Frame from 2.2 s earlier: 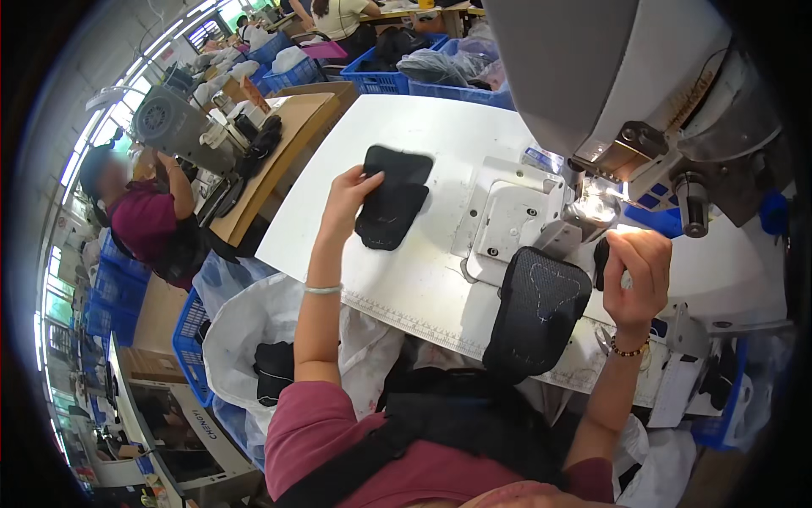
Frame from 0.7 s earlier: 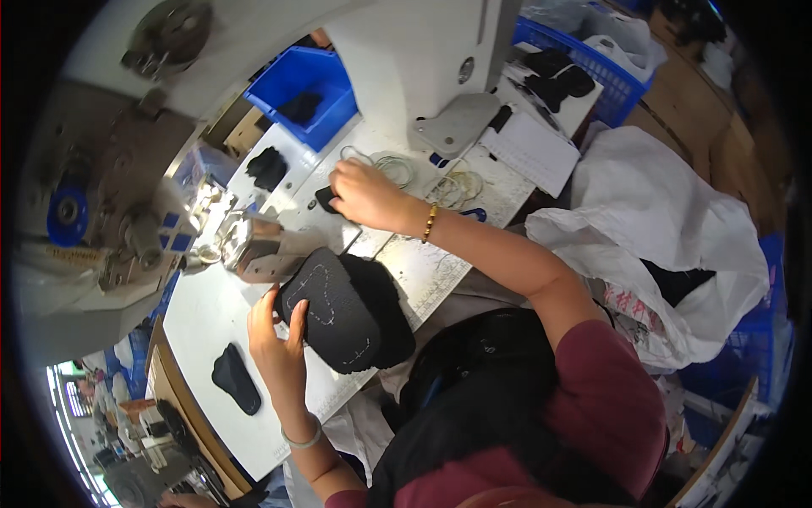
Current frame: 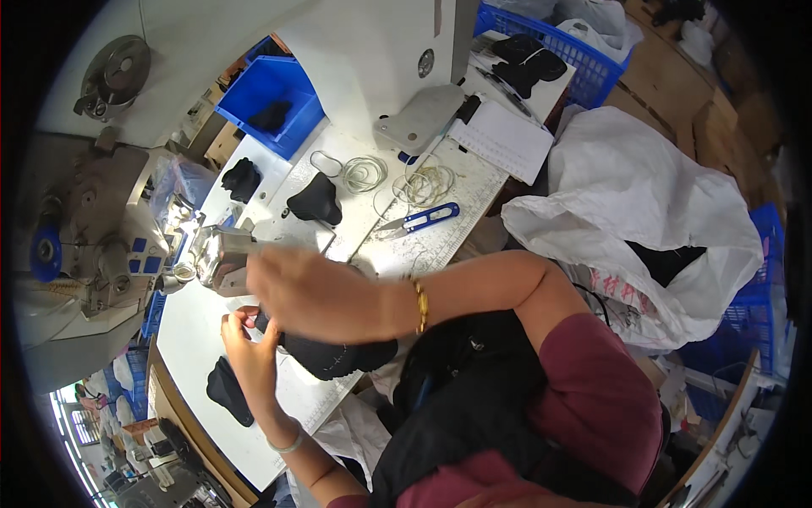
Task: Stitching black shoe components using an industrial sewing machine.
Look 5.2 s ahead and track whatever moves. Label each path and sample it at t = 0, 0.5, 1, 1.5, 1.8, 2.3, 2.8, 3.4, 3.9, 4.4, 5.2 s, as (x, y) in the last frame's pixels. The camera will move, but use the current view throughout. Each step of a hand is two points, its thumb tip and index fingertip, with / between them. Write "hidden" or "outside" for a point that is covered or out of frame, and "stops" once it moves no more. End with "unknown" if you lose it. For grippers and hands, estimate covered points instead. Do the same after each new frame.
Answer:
black mesh shoe tongue: (308, 343) (270, 301) (221, 303) (216, 305) (204, 319) (208, 330) (209, 327) (214, 343) (213, 348) (198, 353) (201, 305)
small black T-shaped patch: (278, 256) (252, 314) (225, 308) (223, 298) (236, 288) (232, 279) (231, 278) (228, 285) (220, 290) (211, 307) (224, 267)
left hand: (272, 320)/(256, 315) (229, 352)/(227, 328) (204, 340)/(214, 313) (211, 317)/(222, 299) (222, 299)/(230, 283) (232, 297)/(238, 281) (232, 295)/(241, 281) (223, 293)/(239, 282) (214, 307)/(232, 293) (200, 316)/(208, 304) (210, 272)/(217, 259)
right hand: (278, 296)/(279, 286) (282, 358)/(267, 343) (245, 320)/(254, 295) (239, 305)/(249, 292) (250, 292)/(263, 288) (246, 283)/(264, 278) (244, 284)/(262, 278) (259, 249)/(274, 228) (278, 283)/(265, 312) (258, 302)/(231, 312) (269, 283)/(233, 272)

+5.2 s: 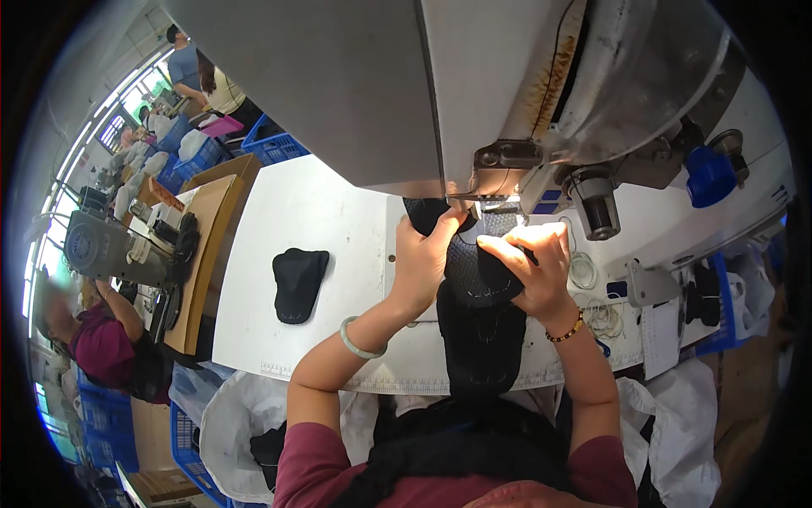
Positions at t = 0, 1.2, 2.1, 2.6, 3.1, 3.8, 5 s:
small black T-shaped patch: (467, 224) (457, 225) (438, 221) (431, 228) (434, 238) (451, 247) (474, 246)
left hand: (454, 213)/(466, 210) (459, 232)/(465, 225) (455, 222)/(459, 213) (459, 227)/(457, 216) (436, 205)/(446, 207) (451, 221)/(453, 211) (456, 266)/(472, 221)
right hand: (484, 275)/(481, 241) (487, 280)/(481, 248) (502, 261)/(489, 250) (508, 254)/(506, 250) (512, 247)/(512, 238) (493, 266)/(479, 253) (512, 258)/(505, 253)

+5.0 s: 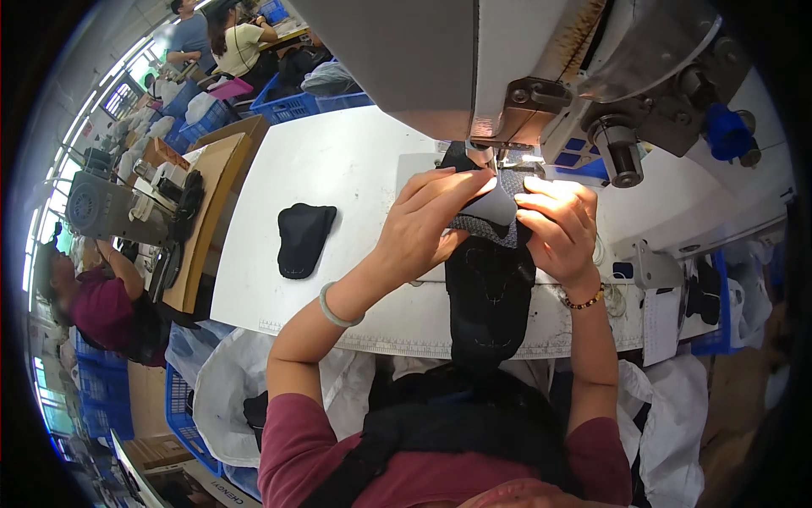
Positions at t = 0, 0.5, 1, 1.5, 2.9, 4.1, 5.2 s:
small black T-shaped patch: (490, 206) (505, 211) (493, 196) (486, 179) hidden (473, 216) (484, 195)
left hand: (469, 226)/(491, 178) (479, 230)/(501, 205) (466, 210)/(485, 189) (462, 192)/(472, 177) (452, 198)/(476, 186) (452, 228)/(481, 191) (460, 197)/(475, 175)
right hand: (525, 223)/(521, 215) (530, 224)/(526, 217) (515, 222)/(509, 210) (502, 214)/(498, 200) (505, 217)/(507, 203) (496, 240)/(501, 231) (511, 222)/(505, 207)

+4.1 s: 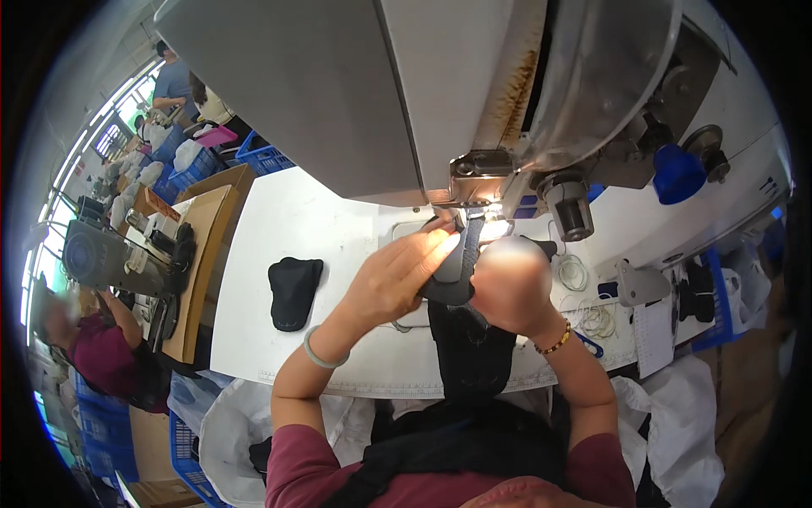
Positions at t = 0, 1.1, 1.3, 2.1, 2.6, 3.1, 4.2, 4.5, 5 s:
black mesh shoe tongue: (459, 259) (456, 248) (456, 243) (429, 239) (440, 254) (450, 249) (476, 267) (473, 264) (468, 261)
small black T-shaped patch: (449, 263) (458, 240) (458, 232) hidden hidden hidden (446, 250) (438, 244) (439, 235)
left hand: (431, 275)/(454, 239) (436, 244)/(448, 223) (437, 241)/(446, 220) (427, 209)/(432, 197) (437, 221)/(450, 212) (433, 231)/(442, 224) (470, 257)/(470, 244) (467, 247)/(461, 231) (467, 244)/(451, 218)
right hand: (474, 283)/(475, 276) (488, 263)/(479, 251) (485, 257)/(475, 242) (478, 256)/(478, 241) (466, 272)/(456, 254) (465, 282)/(452, 266) (505, 269)/(498, 250) (502, 266)/(499, 246) (506, 259)/(489, 246)

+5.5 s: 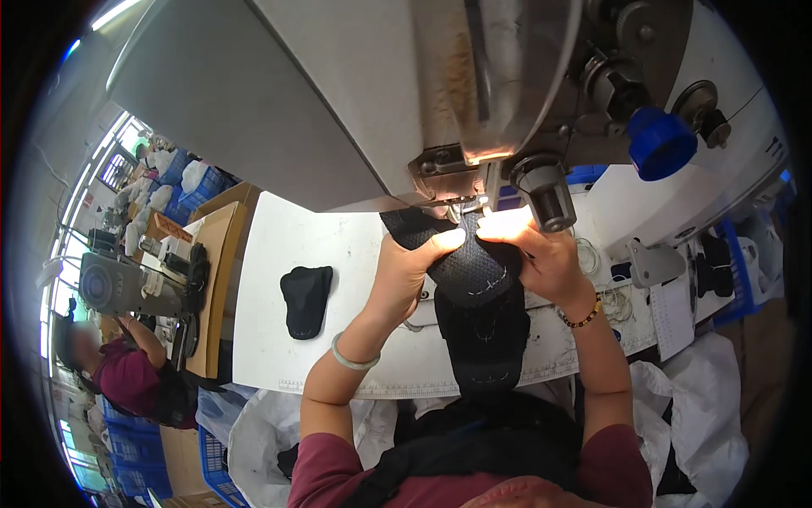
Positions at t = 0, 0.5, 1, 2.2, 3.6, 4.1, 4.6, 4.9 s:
black mesh shoe tongue: (464, 257) (458, 255) (462, 249) (302, 295) (302, 304) stops
black mesh shoe tongue: (483, 343) (483, 343) (483, 343) (483, 343) (462, 295) (474, 284) (471, 280) (467, 280)
small black T-shaped patch: (436, 229) (437, 226) hidden hidden (484, 278) (478, 261) (473, 257) (472, 256)
left hand: (455, 237)/(445, 216) (442, 230)/(443, 220) (442, 231)/(441, 220) (292, 292)/(275, 289) (453, 282)/(466, 263) (471, 270)/(486, 267) stops
right hand: (503, 247)/(487, 236) (505, 250)/(487, 238) (507, 246)/(496, 236) (569, 194)/(571, 185) (490, 297)/(493, 297) (494, 276)/(504, 276) (490, 273)/(499, 274) (489, 271)/(499, 272)

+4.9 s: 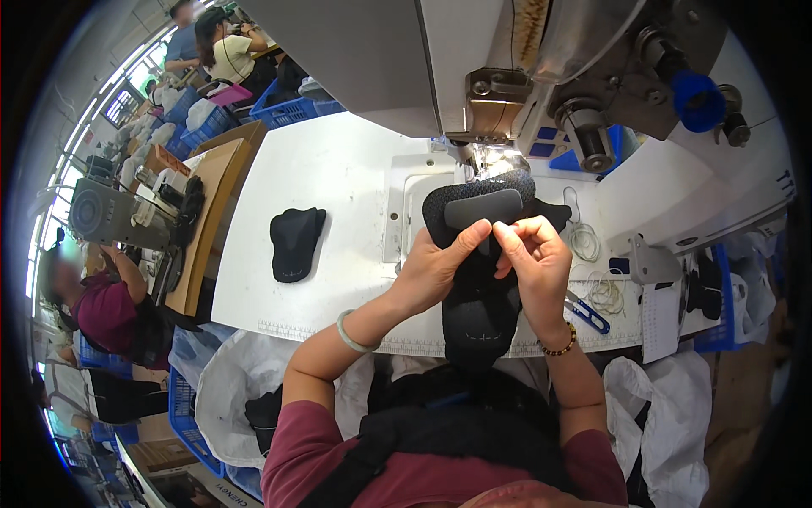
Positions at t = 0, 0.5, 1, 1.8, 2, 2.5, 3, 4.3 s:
black mesh shoe tongue: (480, 232) (478, 230) (470, 238) (473, 206) (472, 208) (473, 210) (473, 209) (465, 201)
small black T-shaped patch: (485, 213) (480, 214) (462, 209) (465, 185) (465, 184) (467, 186) (467, 186) (458, 173)
left hand: (481, 222)/(493, 224) (478, 220)/(488, 219) (463, 216)/(471, 211) (457, 170)/(470, 168) stops
right hand: (499, 231)/(508, 235) (501, 230)/(509, 233) (514, 251)/(485, 255) (486, 230)/(484, 191) (482, 232)/(482, 191) (483, 234)/(485, 193) (482, 234)/(486, 192) (506, 227)/(477, 193)

